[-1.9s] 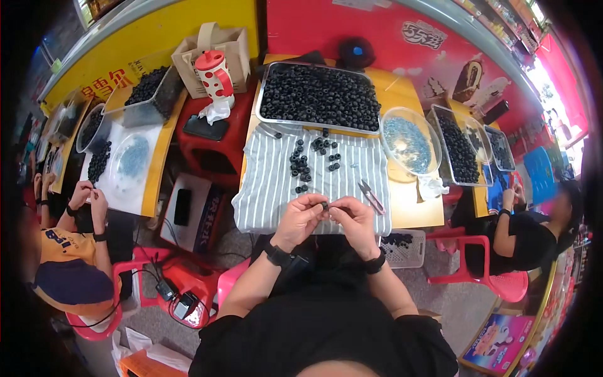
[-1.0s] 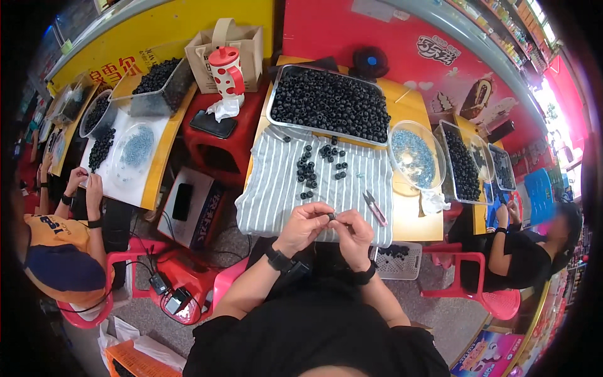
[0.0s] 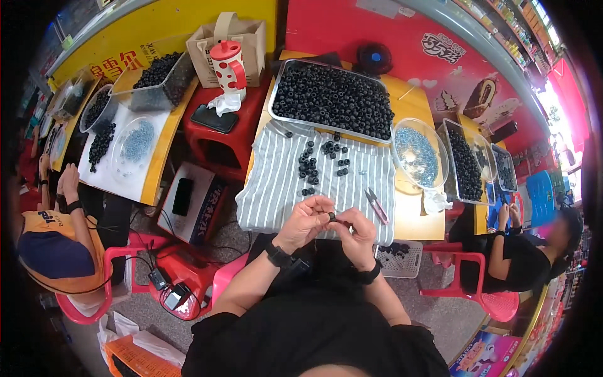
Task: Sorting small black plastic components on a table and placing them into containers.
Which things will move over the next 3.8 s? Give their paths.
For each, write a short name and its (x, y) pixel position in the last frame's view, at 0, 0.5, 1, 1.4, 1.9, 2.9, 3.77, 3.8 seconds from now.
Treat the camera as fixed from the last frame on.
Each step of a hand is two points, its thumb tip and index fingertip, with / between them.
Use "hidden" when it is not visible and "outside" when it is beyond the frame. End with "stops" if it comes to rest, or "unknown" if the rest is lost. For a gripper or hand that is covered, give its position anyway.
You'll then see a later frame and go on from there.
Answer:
small black plastic ring: (340, 172) (340, 172) (340, 172) (340, 172) (340, 172) (343, 175) (336, 213) (335, 213)
right hand: (333, 223)/(337, 218) (335, 222)/(340, 221) (330, 225)/(333, 209) (327, 227)/(325, 213) (383, 212)/(386, 203) (347, 178)/(346, 175) (339, 219)/(341, 212) (338, 220)/(340, 212)

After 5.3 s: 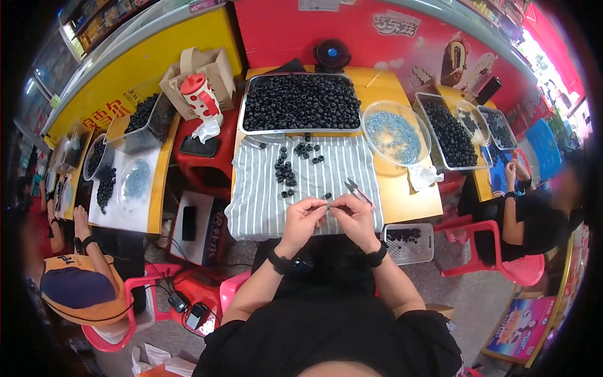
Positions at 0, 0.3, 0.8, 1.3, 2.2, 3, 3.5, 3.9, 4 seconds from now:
small black plastic ring: (328, 207) (327, 209) (331, 208) (331, 207) (333, 207) (305, 200) stops
left hand: (324, 207)/(328, 204) (323, 204)/(327, 208) (327, 205)/(331, 203) (328, 209)/(332, 204) (328, 209)/(334, 204) (328, 212)/(328, 210) (318, 196)/(322, 188) (328, 209)/(334, 203) (328, 210)/(333, 205)

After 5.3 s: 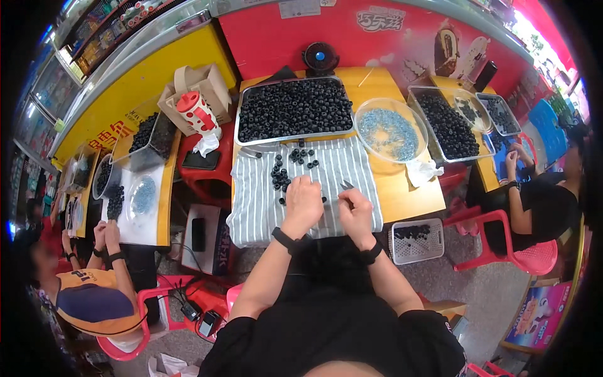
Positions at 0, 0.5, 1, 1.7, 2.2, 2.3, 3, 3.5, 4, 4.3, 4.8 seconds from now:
left hand: (315, 194)/(314, 191) (317, 192)/(316, 187) (316, 193)/(323, 188) (318, 191)/(322, 187) (324, 201)/(327, 197) (324, 202)/(326, 197) (323, 203)/(327, 199) (324, 206)/(327, 201) (326, 208)/(327, 204) stops

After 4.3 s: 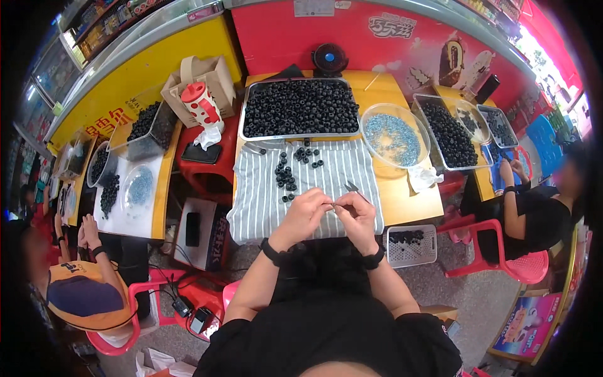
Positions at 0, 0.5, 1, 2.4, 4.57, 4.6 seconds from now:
right hand: (338, 207)/(338, 206) (341, 209)/(343, 209) (341, 208)/(344, 208) (350, 205)/(352, 205) (325, 212)/(326, 211) (325, 212)/(326, 211)

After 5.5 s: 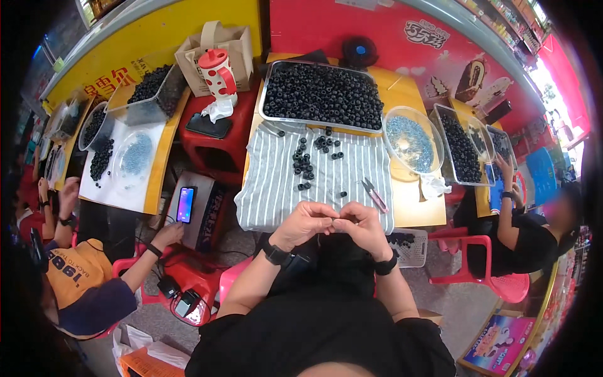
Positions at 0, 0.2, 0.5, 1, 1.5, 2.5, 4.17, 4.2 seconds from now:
small black plastic ring: (332, 214) (331, 217) (326, 201) (318, 198) (323, 200) (323, 200) (326, 203) (326, 203)
left hand: (329, 220)/(336, 215) (325, 216)/(332, 209) (320, 201)/(327, 194) (312, 198)/(319, 193) (317, 200)/(323, 193) (315, 200)/(321, 194) (320, 205)/(325, 197) (320, 205)/(325, 197)
right hand: (335, 222)/(340, 220) (332, 221)/(336, 216) (351, 190)/(352, 187) (352, 197)/(353, 194) (331, 152)/(329, 146) (351, 187)/(356, 185) (326, 211)/(331, 210) (326, 211)/(331, 210)

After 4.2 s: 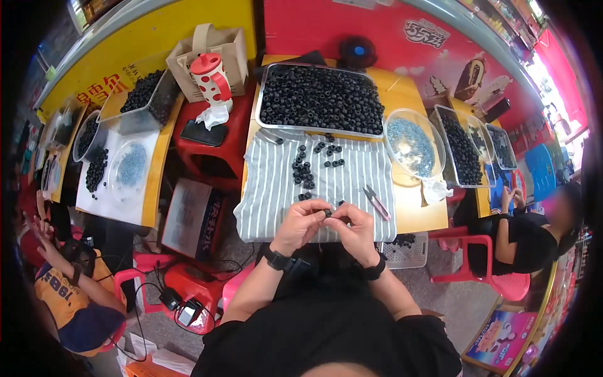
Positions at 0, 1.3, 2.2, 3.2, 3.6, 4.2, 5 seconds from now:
small black plastic ring: hidden hidden hidden hidden (335, 189) (335, 209) (337, 209)
left hand: (321, 214)/(326, 207) (315, 211)/(320, 193) (318, 209)/(325, 208) (330, 209)/(336, 207) (328, 202)/(336, 192) (329, 209)/(335, 205) (332, 213)/(338, 208)
right hand: (328, 221)/(333, 220) (319, 220)/(319, 211) (348, 202)/(347, 194) (341, 154)/(340, 153) (341, 191)/(344, 188) (341, 212)/(340, 210) (359, 215)/(356, 215)

